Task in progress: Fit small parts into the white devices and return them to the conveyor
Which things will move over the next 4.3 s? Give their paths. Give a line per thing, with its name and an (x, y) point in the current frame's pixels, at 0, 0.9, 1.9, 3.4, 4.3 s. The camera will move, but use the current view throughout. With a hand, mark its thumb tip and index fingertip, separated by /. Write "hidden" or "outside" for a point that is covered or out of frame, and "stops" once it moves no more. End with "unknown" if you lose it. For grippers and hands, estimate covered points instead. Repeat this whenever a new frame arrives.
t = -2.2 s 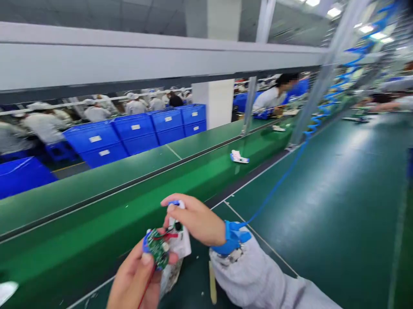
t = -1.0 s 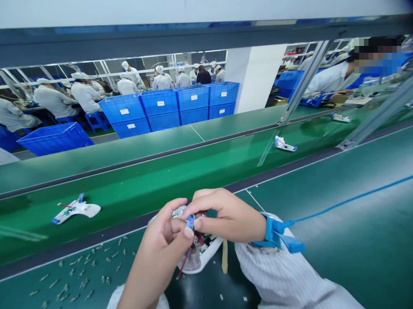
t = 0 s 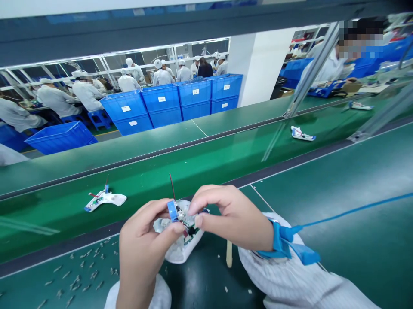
left hand: (183, 216)/(177, 207) (184, 218)/(175, 211) (167, 193)/(167, 208) (176, 210)/(184, 211) (182, 214)/(189, 212)
right hand: (192, 219)/(189, 222) (191, 196)/(181, 189) (180, 225)/(175, 231) (190, 209)/(195, 228) (197, 210)/(199, 232)

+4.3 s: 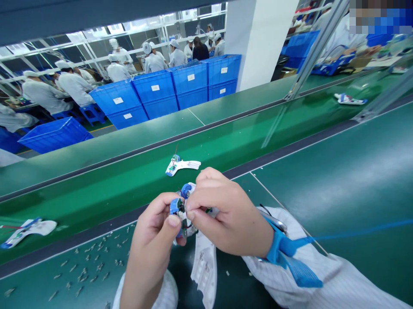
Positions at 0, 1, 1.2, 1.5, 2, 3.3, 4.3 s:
white and blue device shell with circuit board: hidden hidden hidden hidden (174, 213) (300, 111) (300, 111)
white and blue device shell with circuit board: (183, 166) (183, 166) (183, 166) (183, 166) (183, 166) (202, 214) (179, 238)
left hand: (178, 209)/(186, 205) (189, 217)/(171, 195) (182, 218)/(167, 197) (177, 223)/(166, 198) (187, 213)/(169, 189) (168, 204)/(177, 190) (185, 226)/(171, 222)
right hand: (194, 204)/(197, 226) (195, 211)/(204, 233) (190, 210)/(192, 232) (191, 218)/(189, 237) (195, 199)/(186, 205) (203, 252)/(199, 225) (165, 225)/(177, 227)

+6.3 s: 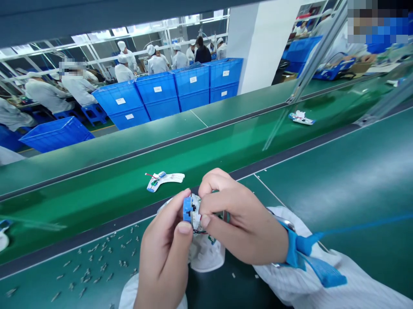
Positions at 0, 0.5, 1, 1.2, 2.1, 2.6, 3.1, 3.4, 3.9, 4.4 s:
white and blue device shell with circuit board: (205, 236) (208, 235) (206, 227) (204, 225) (198, 214) (196, 216) (189, 214) (185, 213) (190, 213) (189, 224)
left hand: (186, 216)/(186, 194) (189, 216)/(190, 193) (203, 228)/(193, 197) (198, 225)/(188, 201) (195, 211)/(177, 194) (189, 219)/(178, 199) (183, 221)/(173, 200) (178, 226)/(167, 204) (183, 229)/(175, 208) (188, 221)/(176, 199)
right hand: (202, 211)/(210, 232) (206, 212)/(211, 232) (207, 216)/(222, 237) (209, 211)/(220, 233) (198, 204)/(201, 222) (198, 207)/(199, 225) (195, 211)/(188, 229) (198, 218)/(192, 237) (205, 225)/(195, 241) (198, 220)/(191, 229)

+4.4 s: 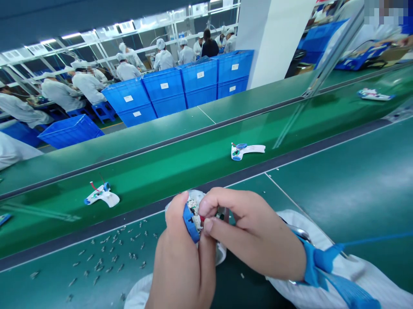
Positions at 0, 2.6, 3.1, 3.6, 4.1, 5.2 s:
white and blue device shell with circuit board: (203, 223) (250, 139) stops
white and blue device shell with circuit board: (248, 150) (249, 161) (243, 252) hidden hidden (219, 241)
left hand: (198, 219)/(185, 196) (201, 211)/(200, 195) (217, 237)/(213, 206) (218, 248)/(225, 200) (222, 249)/(215, 220) (214, 238)/(210, 222)
right hand: (208, 218)/(201, 227) (256, 150)/(259, 155) (232, 166)/(224, 179) (244, 160)/(231, 172) (226, 163)/(220, 180) (208, 196)/(200, 200)

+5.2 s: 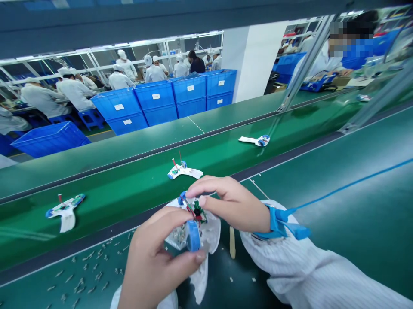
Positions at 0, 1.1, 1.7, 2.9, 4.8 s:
white and blue device shell with circuit board: (203, 236) hidden (206, 238) (234, 232) (283, 126)
white and blue device shell with circuit board: (185, 172) (185, 172) (185, 172) (185, 172) (222, 158)
left hand: (201, 239)/(198, 224) (177, 220)/(171, 203) (185, 210)/(175, 194) (204, 232)/(203, 200) (194, 208)/(190, 197)
right hand: (196, 200)/(188, 205) (204, 219)/(199, 228) (199, 214)/(207, 234) (209, 223)/(235, 231) (229, 159)/(229, 156)

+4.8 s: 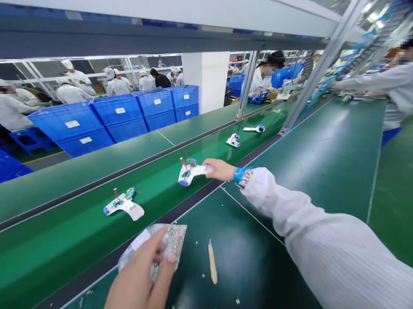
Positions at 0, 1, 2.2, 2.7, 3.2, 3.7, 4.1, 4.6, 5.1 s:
white and blue device shell with circuit board: (193, 172) (162, 263) (160, 281) (158, 288) (163, 276) (165, 275) (167, 278) (168, 274) (165, 265)
left hand: (164, 242)/(160, 226) (109, 254)/(127, 229) (149, 257)/(139, 230) (146, 267)/(140, 243) (137, 253)/(128, 231) (148, 264)/(138, 235) (150, 265)/(141, 235) (155, 262)/(145, 233) (158, 257)/(136, 234)
right hand: (200, 172)/(200, 169) (181, 271)/outside (139, 257)/(150, 261) (144, 256)/(148, 266) (153, 237)/(151, 248) (156, 250)/(165, 273) (159, 245)/(169, 270) (163, 244)/(172, 268) (161, 246)/(162, 270)

